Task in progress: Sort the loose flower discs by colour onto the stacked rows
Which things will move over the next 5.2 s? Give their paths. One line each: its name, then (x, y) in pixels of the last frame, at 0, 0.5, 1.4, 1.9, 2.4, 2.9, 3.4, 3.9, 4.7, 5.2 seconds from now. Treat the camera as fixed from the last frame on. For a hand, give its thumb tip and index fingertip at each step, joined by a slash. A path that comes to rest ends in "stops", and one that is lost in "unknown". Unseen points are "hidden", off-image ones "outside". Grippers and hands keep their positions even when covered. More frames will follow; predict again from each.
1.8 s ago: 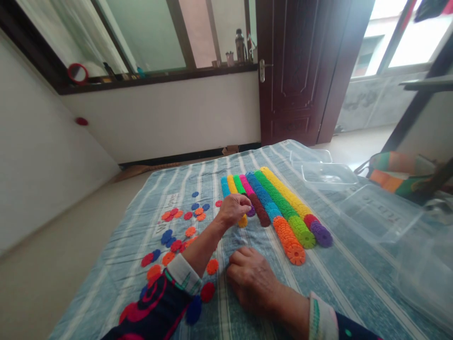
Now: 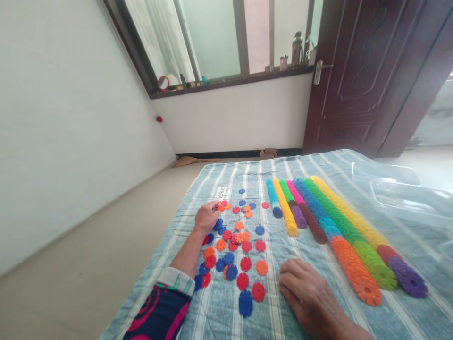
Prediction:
red flower disc: hidden hidden hidden (183, 301) (198, 286) (210, 273) (206, 281) stops
orange flower disc: (262, 267) (262, 267) (262, 267) (262, 267) (262, 267) (262, 267) (262, 267) hidden hidden (260, 257)
left hand: (218, 212)/(222, 204) (223, 217)/(225, 210) (220, 231)/(224, 224) (203, 225)/(206, 222) (203, 224)/(205, 224) (209, 227)/(211, 223) (212, 230)/(215, 225) (217, 236)/(216, 229) (227, 246)/(226, 239) (219, 237)/(224, 236)
right hand: (284, 279)/(284, 297) (285, 281)/(283, 296) (281, 281)/(282, 289) (220, 317)/(222, 326) (206, 275)/(209, 270) (229, 254)/(229, 243) (218, 262)/(219, 255) (236, 284)/(240, 280) (258, 281)/(257, 274) (260, 260)/(261, 260)

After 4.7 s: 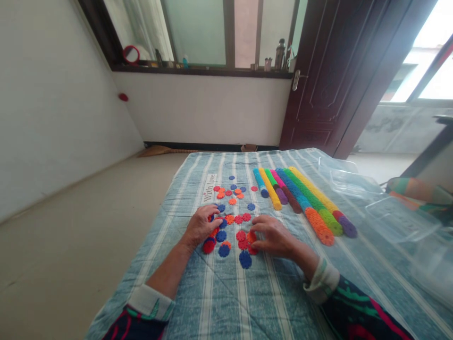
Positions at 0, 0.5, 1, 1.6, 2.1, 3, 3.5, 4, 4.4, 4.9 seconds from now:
left hand: (222, 221)/(222, 216) (214, 216)/(218, 215) (213, 215)/(217, 216) (211, 217)/(216, 218) (213, 217)/(215, 219) (206, 211)/(210, 208) (206, 210)/(209, 206) (209, 210)/(210, 208) (209, 210)/(211, 210) (210, 212)/(212, 211)
right hand: (251, 244)/(250, 240) (252, 230)/(252, 231) (254, 229)/(253, 232) (253, 228)/(253, 233) (252, 228)/(253, 233) (250, 230)/(247, 235) (249, 230)/(244, 236) (248, 230)/(244, 235) (248, 229)/(244, 236) (244, 237)/(240, 240)

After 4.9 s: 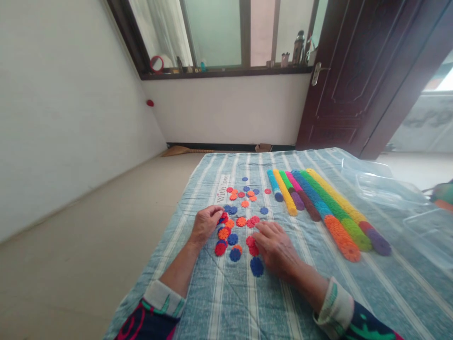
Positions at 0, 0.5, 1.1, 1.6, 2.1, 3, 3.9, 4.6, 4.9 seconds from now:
left hand: (222, 212)/(225, 211) (223, 213)/(226, 212) (224, 214)/(227, 214) (225, 214)/(227, 214) (228, 233)/(232, 212) (224, 226)/(231, 216) (227, 224)/(230, 218) stops
right hand: (255, 241)/(252, 243) (234, 259)/(237, 242) (222, 278)/(221, 254) (228, 260)/(233, 239) (242, 241)/(243, 234) (253, 241)/(250, 238) (241, 241)/(241, 225) (264, 211)/(259, 212) (258, 223)/(255, 220)

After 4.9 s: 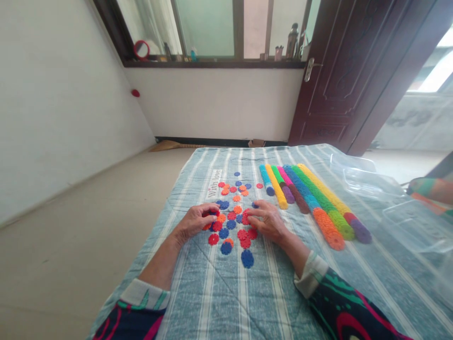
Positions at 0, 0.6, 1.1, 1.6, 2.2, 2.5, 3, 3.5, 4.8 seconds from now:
dark blue flower disc: (255, 204) (255, 204) (255, 204) (255, 204) (255, 204) (255, 204) (255, 201) (242, 193) (253, 182)
left hand: (218, 218)/(220, 214) (218, 217)/(220, 213) (218, 216)/(218, 213) (216, 216)/(218, 213) (215, 215)/(218, 213) (237, 204)/(238, 204) (251, 205)/(250, 205) (237, 195)/(237, 197) (248, 188)/(250, 191)
right hand: (249, 217)/(246, 215) (250, 215)/(247, 214) (249, 213)/(248, 214) (254, 213)/(249, 209) (277, 252)/(268, 252) (274, 248)/(270, 253) stops

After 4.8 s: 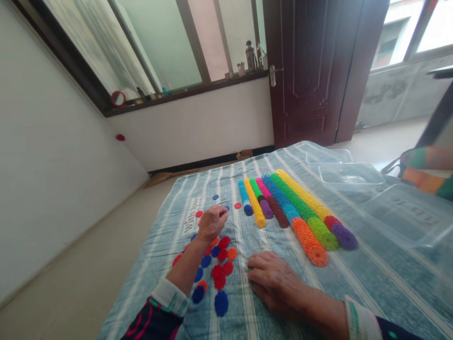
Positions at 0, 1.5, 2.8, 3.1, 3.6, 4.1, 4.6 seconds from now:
dark blue flower disc: (226, 209) (222, 218) (202, 242) (203, 240) (202, 243) (203, 239) (239, 220)
left hand: (226, 215)/(228, 217) (220, 219)/(218, 221) (201, 243)/(199, 245) (204, 245)/(204, 242) (202, 244)/(197, 242) (202, 236)/(198, 235) (238, 220)/(236, 221)

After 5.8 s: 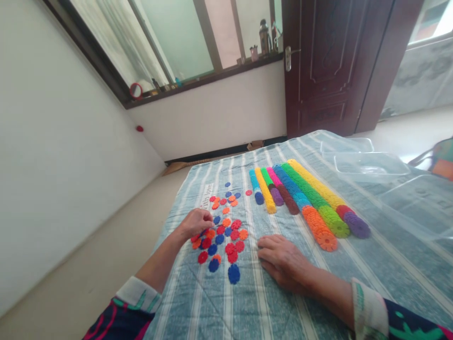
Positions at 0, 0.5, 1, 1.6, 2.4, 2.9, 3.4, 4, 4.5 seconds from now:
dark blue flower disc: (217, 220) (219, 220) (254, 205) (258, 199) (258, 200) (258, 200) hidden hidden hidden
dark blue flower disc: (238, 195) (238, 195) (238, 195) (238, 195) (238, 195) (237, 193) (254, 202) (259, 200) (260, 202)
left hand: (213, 225)/(212, 226) (216, 223)/(214, 223) (253, 204)/(252, 206) (255, 198)/(256, 199) (232, 194)/(234, 194) (236, 195)/(236, 195) (254, 200)/(253, 202) (256, 197)/(255, 199) (251, 200)/(253, 202)

